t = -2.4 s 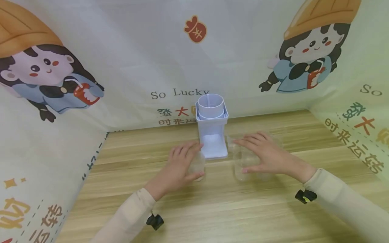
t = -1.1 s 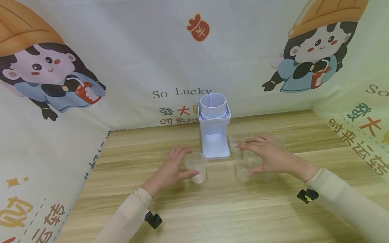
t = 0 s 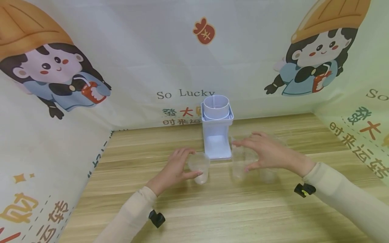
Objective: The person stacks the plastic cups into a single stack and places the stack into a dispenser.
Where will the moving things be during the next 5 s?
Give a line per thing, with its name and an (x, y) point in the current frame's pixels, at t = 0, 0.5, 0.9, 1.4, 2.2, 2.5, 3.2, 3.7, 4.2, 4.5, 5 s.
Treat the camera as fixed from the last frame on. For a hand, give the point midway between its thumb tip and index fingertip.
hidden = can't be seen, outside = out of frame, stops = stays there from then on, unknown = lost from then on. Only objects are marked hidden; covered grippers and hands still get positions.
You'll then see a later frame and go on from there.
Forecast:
clear plastic cup: (242, 163) (239, 158) (235, 154) (228, 150) (210, 146) (203, 147) (200, 153) (199, 159) (199, 164) stops
right hand: (231, 154) (229, 149) (224, 146) (218, 141) (203, 137) (198, 138) (193, 143) (192, 149) (191, 154) stops

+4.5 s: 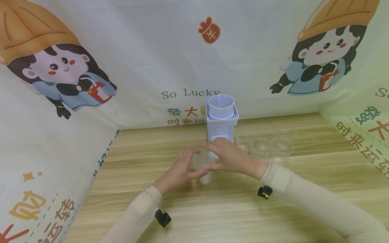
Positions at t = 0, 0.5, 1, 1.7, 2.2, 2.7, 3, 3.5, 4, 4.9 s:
right hand: (196, 155) (197, 156) (197, 156) (204, 155) (227, 151) (253, 150) (260, 152) (263, 155) (265, 157) (264, 158)

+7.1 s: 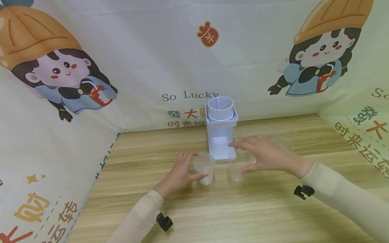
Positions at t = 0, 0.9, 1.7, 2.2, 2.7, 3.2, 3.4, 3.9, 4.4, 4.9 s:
clear plastic cup: (241, 165) (229, 166) (226, 160) (224, 154) (222, 148) (209, 147) (206, 149) (204, 152) (204, 157) (203, 162)
right hand: (228, 156) (217, 157) (216, 151) (216, 145) (214, 140) (201, 141) (198, 142) (196, 145) (195, 151) (195, 155)

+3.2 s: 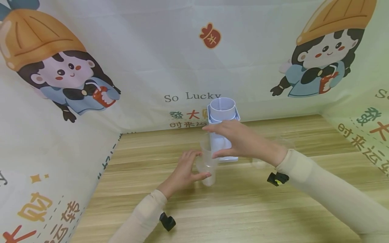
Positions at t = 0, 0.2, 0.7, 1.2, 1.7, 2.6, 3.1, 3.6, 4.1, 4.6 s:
clear plastic cup: (211, 148) (208, 149) (206, 153) (206, 158) (205, 163) (206, 166) stops
right hand: (203, 142) (200, 143) (199, 146) (198, 151) (198, 155) (198, 158) (199, 157) (200, 158) (207, 155) (218, 152)

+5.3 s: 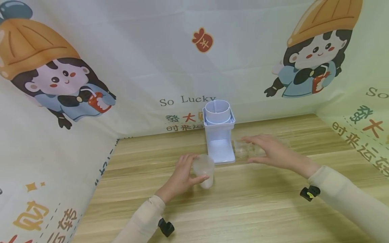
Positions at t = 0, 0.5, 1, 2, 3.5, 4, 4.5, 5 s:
clear plastic cup: (277, 151) (277, 151) (277, 151) (278, 154) (282, 160) (277, 164) (268, 167) (260, 168)
right hand: (237, 148) (254, 141) (263, 141) (264, 144) (266, 150) (262, 154) (254, 157) (247, 158)

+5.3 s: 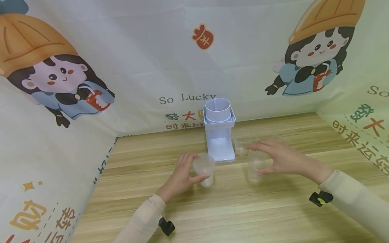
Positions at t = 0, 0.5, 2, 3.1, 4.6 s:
clear plastic cup: (257, 167) (250, 165) (238, 163) (225, 151) (204, 149)
right hand: (243, 157) (237, 156) (225, 154) (215, 143) (195, 145)

